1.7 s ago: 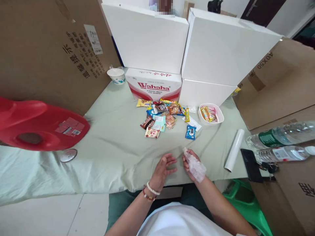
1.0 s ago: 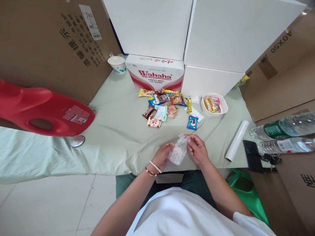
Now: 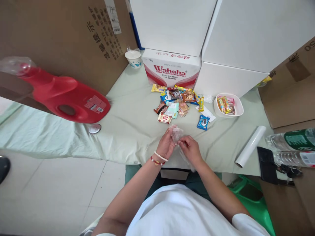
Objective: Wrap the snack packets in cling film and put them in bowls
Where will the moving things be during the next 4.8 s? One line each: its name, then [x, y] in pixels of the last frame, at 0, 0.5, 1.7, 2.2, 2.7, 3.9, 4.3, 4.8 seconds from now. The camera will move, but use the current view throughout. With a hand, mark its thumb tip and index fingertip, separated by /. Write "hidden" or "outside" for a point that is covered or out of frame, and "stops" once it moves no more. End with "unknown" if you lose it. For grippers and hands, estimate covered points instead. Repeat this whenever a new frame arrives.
left hand: [172, 127]/[175, 126] [178, 140]/[176, 141] [177, 137]/[177, 143] [178, 136]/[175, 140] [175, 137]/[174, 144] unknown
right hand: [177, 141]/[178, 143] [179, 139]/[181, 143] [192, 140]/[193, 143] [195, 141]/[195, 144] [190, 138]/[192, 142] [196, 138]/[197, 141] [193, 138]/[194, 141] [200, 136]/[200, 135]

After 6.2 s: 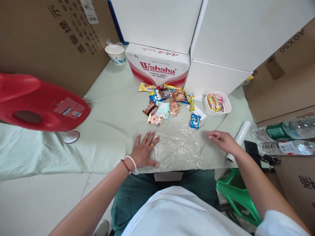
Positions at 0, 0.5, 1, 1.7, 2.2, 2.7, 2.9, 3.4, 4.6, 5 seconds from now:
bunch of yellow snack sticks: [192, 102] [195, 101] [187, 96] [189, 93] [193, 93] [167, 87] [169, 87] [190, 98] [168, 141] [172, 142]
left hand: [158, 165]/[159, 138] [158, 165]/[160, 139] [159, 165]/[160, 139] [160, 165]/[160, 140] [159, 166]/[160, 140] [158, 165]/[160, 140] [159, 165]/[160, 140] [158, 164]/[160, 139] [160, 161]/[159, 136] [155, 151]/[158, 139]
right hand: [209, 136]/[206, 136] [197, 108]/[200, 106] [186, 102]/[188, 99] [191, 100]/[194, 94] [194, 100]/[197, 96] [171, 88]/[171, 88] [172, 90]/[174, 89] [187, 107]/[188, 104] [170, 152]/[165, 138] [176, 155]/[174, 141]

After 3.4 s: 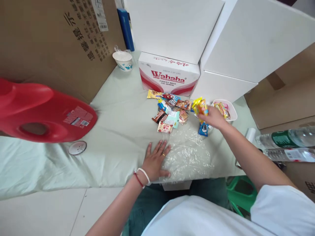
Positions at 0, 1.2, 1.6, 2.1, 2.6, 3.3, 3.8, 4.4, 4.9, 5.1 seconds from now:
clear cling film sheet: [188, 155] [188, 155] [188, 155] [184, 160] [177, 151] [181, 149] [184, 148] [180, 148] [184, 144] [182, 145]
bunch of yellow snack sticks: [200, 106] [177, 149] [182, 150] [184, 150] [184, 150] [184, 150] [186, 149] [183, 147] [186, 149] [186, 149]
left hand: [170, 174]/[170, 147] [172, 170]/[169, 144] [167, 160]/[168, 148] [168, 179]/[172, 163] [158, 145]/[159, 145] [167, 148]/[167, 147] [180, 146]/[176, 140] [189, 175]/[193, 169] [190, 156]/[192, 147] [189, 155]/[190, 146]
right hand: [199, 115]/[199, 112] [182, 160]/[177, 146] [190, 165]/[187, 150] [202, 169]/[195, 167] [194, 143]/[193, 144] [194, 142]/[193, 144] [194, 143]/[192, 144] [193, 142]/[191, 143] [199, 131]/[196, 132] [182, 136]/[179, 129]

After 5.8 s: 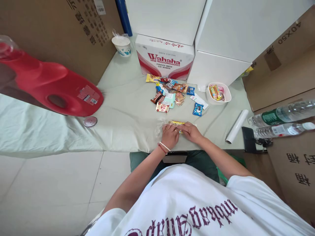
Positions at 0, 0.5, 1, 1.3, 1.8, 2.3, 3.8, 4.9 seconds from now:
clear cling film sheet: [175, 127] [176, 128] [183, 126] [184, 127] [176, 124] [175, 124] [235, 91] [223, 92]
bunch of yellow snack sticks: [177, 125] [177, 127] [181, 126] [182, 126] [175, 124] [175, 124] [234, 91] [223, 92]
left hand: [178, 132]/[180, 132] [156, 125]/[153, 124] [182, 131]/[181, 126] [183, 135]/[182, 124] [183, 135]/[181, 124] [172, 128]/[176, 125] [164, 129]/[162, 127] [165, 135]/[167, 135]
right hand: [181, 129]/[175, 128] [179, 135]/[173, 132] [181, 139]/[177, 139] [194, 127]/[196, 124] [182, 122]/[182, 123] [181, 123]/[177, 123] [231, 89]/[230, 90] [199, 89]/[199, 89]

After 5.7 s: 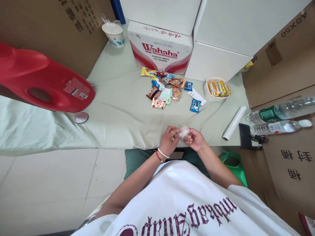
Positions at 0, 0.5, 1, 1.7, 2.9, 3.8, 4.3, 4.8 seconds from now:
clear cling film sheet: [184, 133] [180, 131] [183, 132] [189, 133] [182, 131] [180, 125] [177, 127] [183, 131]
left hand: [181, 135]/[181, 131] [171, 129]/[168, 132] unknown
right hand: [188, 129]/[188, 132] [192, 134]/[192, 133] [199, 134]/[199, 137] [202, 136]/[201, 133] [196, 129]/[197, 129] [186, 137]/[186, 137] [189, 144]/[192, 144] [186, 129]/[186, 128]

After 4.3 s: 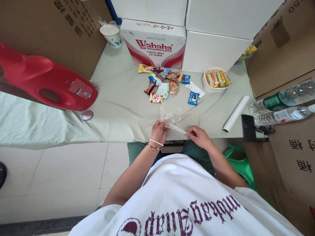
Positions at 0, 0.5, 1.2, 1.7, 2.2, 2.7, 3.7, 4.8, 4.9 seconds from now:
clear cling film sheet: [173, 120] [179, 124] [178, 121] [172, 120] [178, 120] stops
orange-brown clear snack packets: [174, 88] [174, 88] [174, 88] [174, 88] [174, 88] [174, 88] [182, 96] [179, 94] [182, 85]
left hand: [167, 119]/[162, 124] [173, 120]/[167, 120] [163, 115]/[162, 118] [150, 117]/[151, 114] [167, 120]/[160, 108] [160, 121]/[158, 110] [160, 121]/[158, 110] [158, 125]/[156, 114] unknown
right hand: [185, 135]/[189, 136] [181, 121]/[183, 121] [187, 118]/[190, 119] [186, 111]/[188, 113] [195, 111]/[196, 107] [185, 107]/[183, 105] [182, 95]/[184, 90] [177, 96]/[180, 90] [181, 90]/[183, 85]

